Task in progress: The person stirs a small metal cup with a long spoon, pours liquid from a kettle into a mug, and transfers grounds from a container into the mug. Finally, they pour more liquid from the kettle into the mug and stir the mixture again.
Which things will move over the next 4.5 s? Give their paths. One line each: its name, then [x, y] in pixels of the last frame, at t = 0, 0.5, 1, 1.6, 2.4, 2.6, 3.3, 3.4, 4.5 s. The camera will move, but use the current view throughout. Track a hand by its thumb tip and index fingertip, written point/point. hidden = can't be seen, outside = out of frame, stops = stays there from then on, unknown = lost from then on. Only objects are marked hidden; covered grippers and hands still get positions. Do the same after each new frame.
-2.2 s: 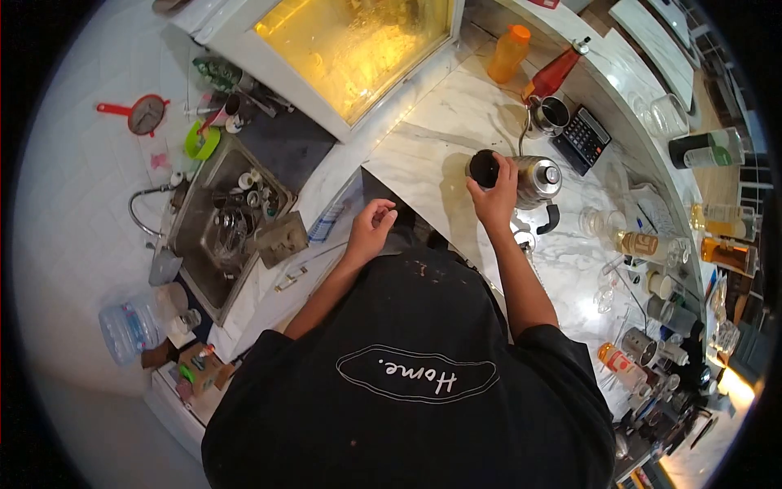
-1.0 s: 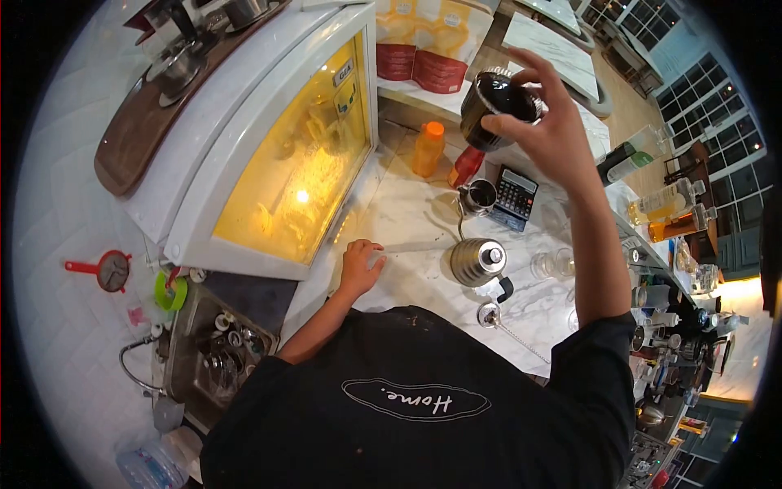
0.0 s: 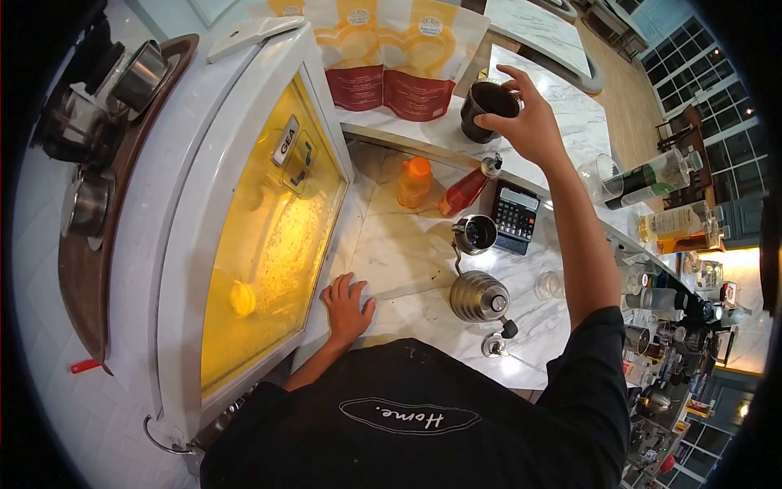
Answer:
glass of black coffee: [487, 111] [480, 110] [476, 107] [469, 112] stops
empty clear glass cup: [598, 177] [598, 177] [598, 177] [598, 177] [603, 203] [575, 259] [437, 334] [435, 334] [452, 331]
left hand: [372, 301]/[364, 285] [372, 300]/[364, 282] [372, 301]/[363, 283] [375, 302]/[366, 286] [377, 302]/[368, 288] [373, 308]/[365, 295] [371, 328]/[366, 313] [375, 326]/[369, 310] [459, 221]/[454, 223]
right hand: [482, 119]/[499, 70] [472, 119]/[494, 71] [468, 117]/[497, 69] [611, 183]/[642, 158] [593, 212]/[625, 183] [566, 274]/[603, 232] [428, 345]/[452, 319] [427, 345]/[452, 319] [514, 325]/[534, 306]

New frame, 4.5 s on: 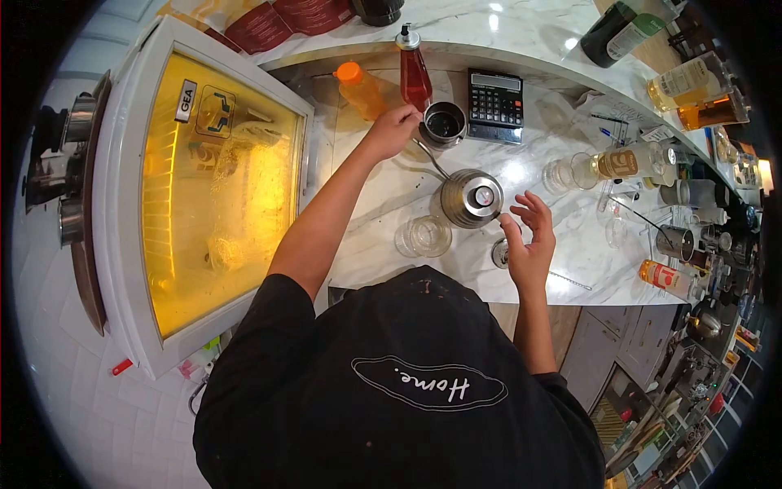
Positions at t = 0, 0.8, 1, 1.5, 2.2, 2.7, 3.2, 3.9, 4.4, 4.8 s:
steel coffee filter cup with handle: [442, 123] [435, 240] [431, 249] [428, 238] stops
long twisted bar spoon: [560, 276] [560, 276] [560, 276] [560, 276] [545, 271] [546, 270] [558, 272] [547, 277] [539, 274] [537, 276]
perforated metal filter press disc: hidden hidden hidden hidden [507, 254] [507, 254] [507, 254] [504, 253] [496, 250] [492, 249]
left hand: [419, 115]/[418, 121] [404, 234]/[408, 232] [405, 240]/[408, 242] [404, 236]/[406, 232] [420, 288]/[402, 271] [474, 298]/[463, 280] [473, 296]/[461, 279] [475, 293]/[464, 280] [465, 294]/[454, 281] [463, 296]/[453, 282]
right hand: [503, 218]/[526, 192] [507, 257]/[535, 231] [501, 266]/[529, 240] [496, 283]/[520, 261] [551, 284]/[557, 275] [560, 282]/[560, 276] [571, 287]/[568, 282] [560, 288]/[559, 285] [552, 287]/[550, 282] [550, 287]/[548, 283]

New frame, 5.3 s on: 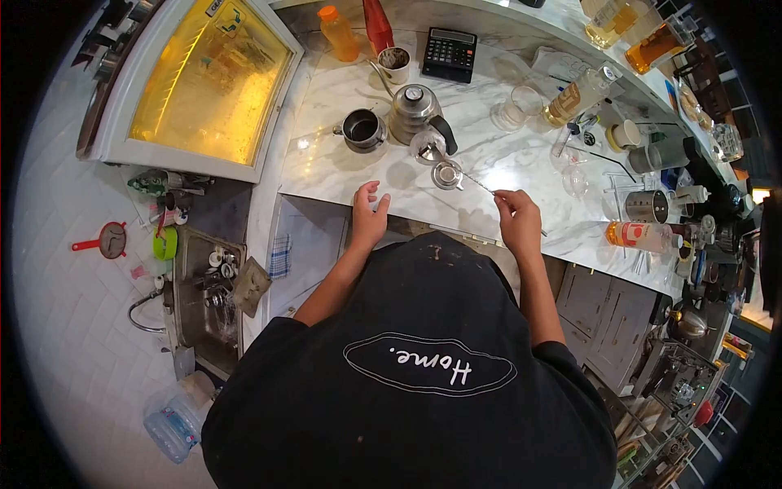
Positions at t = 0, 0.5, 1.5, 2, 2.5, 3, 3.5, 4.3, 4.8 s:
long twisted bar spoon: [484, 187] [435, 144] [399, 136] [397, 138] [400, 131] [403, 134] [477, 157] [538, 201] [534, 197]
perforated metal filter press disc: [426, 148] [377, 118] [358, 128] [361, 129] [352, 128] [361, 130] stops
left hand: [387, 197]/[376, 183] [344, 172]/[332, 159] [332, 137]/[335, 127] [335, 137]/[338, 129] unknown
right hand: [497, 199]/[497, 194] [455, 155]/[454, 152] [413, 143]/[415, 143] [412, 144]/[414, 144] [419, 138]/[419, 137] [422, 145]/[421, 141] [495, 174]/[494, 170] [552, 215]/[550, 209] [548, 207]/[545, 203]

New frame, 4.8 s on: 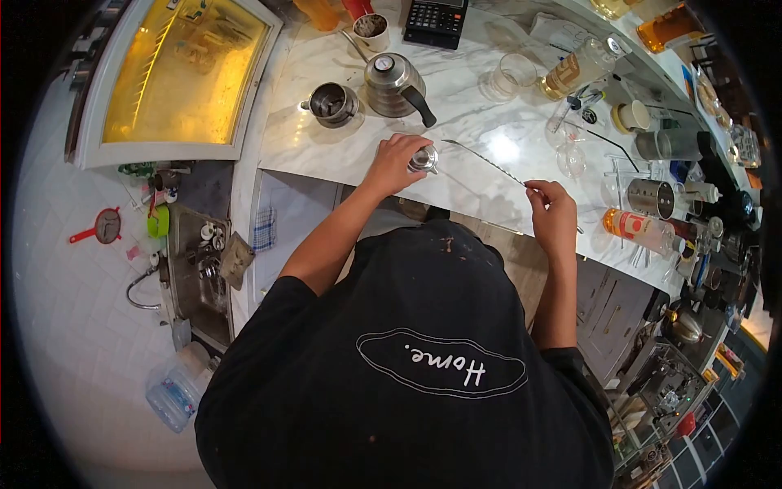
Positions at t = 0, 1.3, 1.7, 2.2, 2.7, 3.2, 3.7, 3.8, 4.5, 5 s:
long twisted bar spoon: [514, 178] [486, 193] [491, 197] [482, 195] [477, 190] [457, 177] [407, 118] [405, 115] [379, 109] [372, 122]
small round steel lid: [423, 158] [405, 187] [403, 187] [405, 186] [398, 192] [371, 182] [307, 121] [304, 116] [306, 89] [309, 84]
left hand: [422, 175]/[430, 144] [405, 209]/[411, 170] [387, 202]/[381, 199] [396, 196]/[401, 203] [390, 201]/[395, 206] [362, 193]/[367, 196] [295, 134]/[303, 138] [293, 129]/[301, 134] [297, 102]/[295, 99] [300, 97]/[299, 96]
right hand: [531, 191]/[529, 185] [503, 206]/[500, 199] [507, 208]/[505, 201] [498, 207]/[497, 199] [493, 199]/[491, 192] [476, 186]/[474, 179] [429, 130]/[428, 123] [426, 127]/[425, 119] [393, 125]/[395, 119] [390, 135]/[389, 129]

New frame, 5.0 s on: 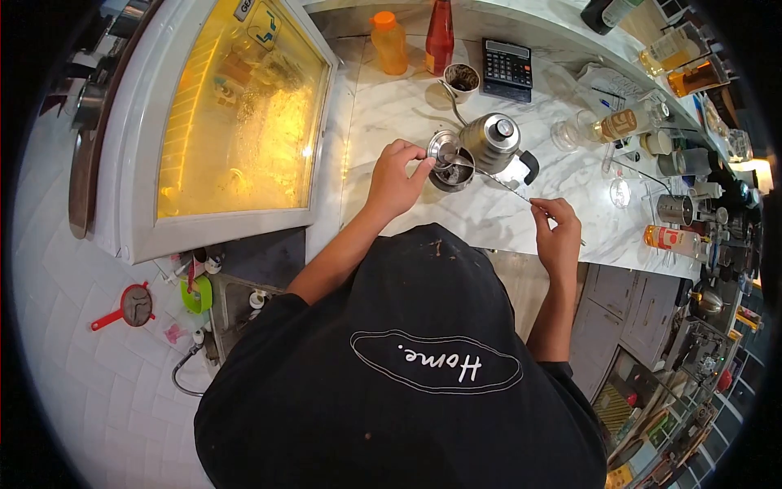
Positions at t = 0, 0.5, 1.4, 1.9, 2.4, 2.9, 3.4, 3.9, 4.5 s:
long twisted bar spoon: [516, 193] [525, 197] [531, 188] [528, 189] [536, 194] [532, 192] [531, 190] [529, 183] [527, 173]
small round steel lid: [444, 148] [445, 148] [442, 149] [441, 152] [443, 152] [441, 153] [437, 151] [406, 129] [394, 132]
left hand: [431, 161]/[424, 158] [434, 162]/[425, 157] [430, 159]/[423, 157] [429, 158]/[423, 157] [431, 159]/[424, 158] [430, 159]/[421, 158] [425, 156]/[419, 157] [390, 138]/[396, 142] [385, 132]/[385, 140]
right hand: [537, 208]/[535, 201] [544, 208]/[542, 201] [548, 202]/[547, 195] [548, 202]/[546, 197] [551, 206]/[550, 200] [550, 204]/[548, 198] [551, 201]/[549, 195] [547, 196]/[544, 187] [539, 182]/[536, 177]

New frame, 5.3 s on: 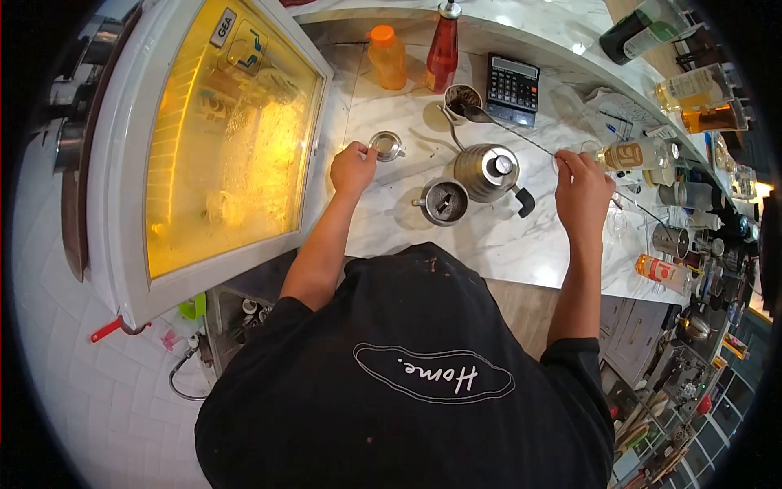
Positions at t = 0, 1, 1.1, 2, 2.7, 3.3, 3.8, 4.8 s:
long twisted bar spoon: [550, 154] [505, 100] [503, 100] [441, 119] [506, 261] [544, 379] [574, 360] [598, 306]
paper cup of coffee grounds: [462, 103] [456, 99] [453, 98] [368, 126] [390, 223] [436, 296] [468, 272] [487, 228]
left hand: [379, 148]/[368, 153] [458, 124]/[455, 91] [456, 123]/[453, 91] [387, 146]/[366, 110] [412, 230]/[390, 182] [456, 281]/[437, 240] [483, 254]/[436, 233] [501, 205]/[443, 196]
right hand: [562, 160]/[559, 155] [510, 103]/[506, 100] [510, 103]/[507, 101] [491, 127]/[483, 117] [539, 278]/[516, 254] [564, 418]/[555, 371] [593, 387]/[585, 354] [626, 338]/[605, 303]

